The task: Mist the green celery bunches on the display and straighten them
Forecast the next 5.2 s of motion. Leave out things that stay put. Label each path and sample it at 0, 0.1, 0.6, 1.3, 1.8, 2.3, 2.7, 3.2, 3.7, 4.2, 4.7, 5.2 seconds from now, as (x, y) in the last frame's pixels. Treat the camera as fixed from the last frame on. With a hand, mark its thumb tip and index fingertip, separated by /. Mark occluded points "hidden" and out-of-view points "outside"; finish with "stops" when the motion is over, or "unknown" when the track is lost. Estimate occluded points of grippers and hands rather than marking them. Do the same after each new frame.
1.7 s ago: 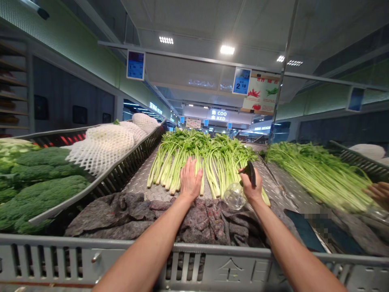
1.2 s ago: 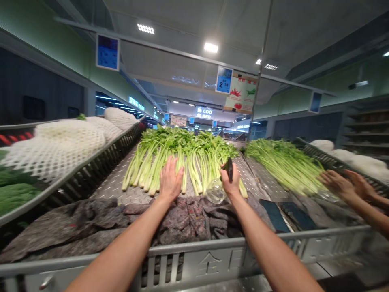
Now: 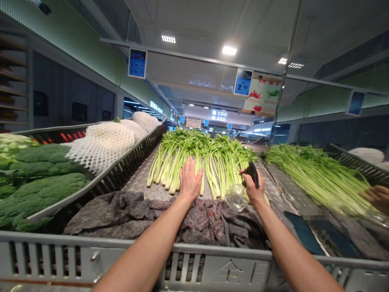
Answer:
clear spray bottle with black trigger: (241, 191) (241, 191) (242, 188) (241, 188) (226, 183) (226, 187) (223, 189) (219, 192) (219, 191) (207, 184) (181, 176) (176, 186)
left hand: (200, 169)/(196, 160) (200, 169)/(196, 160) (200, 170)/(197, 161) (199, 168)/(196, 160) (197, 167)/(193, 160) (198, 169)/(194, 161) (199, 169)/(195, 162) (200, 170)/(198, 164) (200, 170)/(198, 164) (181, 163)/(179, 156) (155, 161)/(154, 155) (155, 161)/(153, 154)
right hand: (245, 174)/(244, 171) (246, 174)/(244, 171) (248, 174)/(249, 169) (247, 173)/(247, 170) (230, 169)/(231, 164) (231, 171)/(230, 166) (226, 172)/(224, 168) (221, 174)/(219, 170) (221, 173)/(222, 169) (209, 164)/(208, 163) (187, 154)/(188, 153) (179, 165)/(180, 161)

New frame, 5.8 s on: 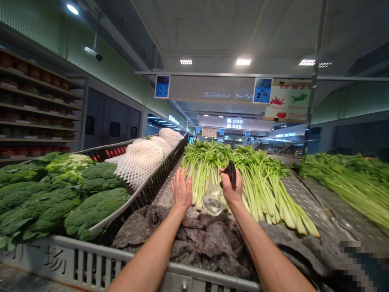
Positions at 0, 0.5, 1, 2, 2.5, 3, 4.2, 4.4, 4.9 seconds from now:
clear spray bottle with black trigger: (218, 195) (226, 193) (250, 198) (228, 198) (229, 196) (222, 193) (223, 198) (223, 197) (232, 202)
left hand: (188, 177)/(186, 169) (193, 178)/(190, 169) (199, 177)/(196, 168) (236, 193)/(231, 178) (238, 188)/(232, 178) (226, 178)/(224, 173) (230, 184)/(230, 178) (230, 183)/(229, 178) (239, 186)/(241, 179)
right hand: (222, 173)/(223, 170) (230, 171)/(229, 169) (253, 178)/(252, 175) (241, 183)/(241, 171) (253, 187)/(254, 183) (243, 212)/(239, 205) (257, 200)/(258, 196) (252, 201)/(249, 199) (257, 192)/(255, 187)

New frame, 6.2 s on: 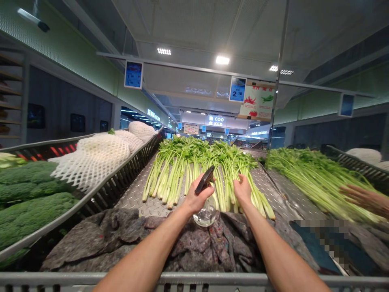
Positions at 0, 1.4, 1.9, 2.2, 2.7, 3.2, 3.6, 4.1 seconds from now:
clear spray bottle with black trigger: (205, 204) (186, 189) (184, 189) (187, 191) (191, 194) (194, 197) (198, 202) (199, 204)
left hand: (213, 188)/(216, 180) (190, 173)/(188, 168) (188, 173)/(184, 168) (190, 175)/(187, 168) (194, 177)/(191, 170) (199, 180)/(196, 173) (204, 183)/(202, 179) (205, 184)/(205, 181)
right hand: (236, 180)/(239, 174) (235, 181)/(236, 176) (234, 181)/(234, 177) (234, 181)/(234, 177) (233, 181)/(233, 177) stops

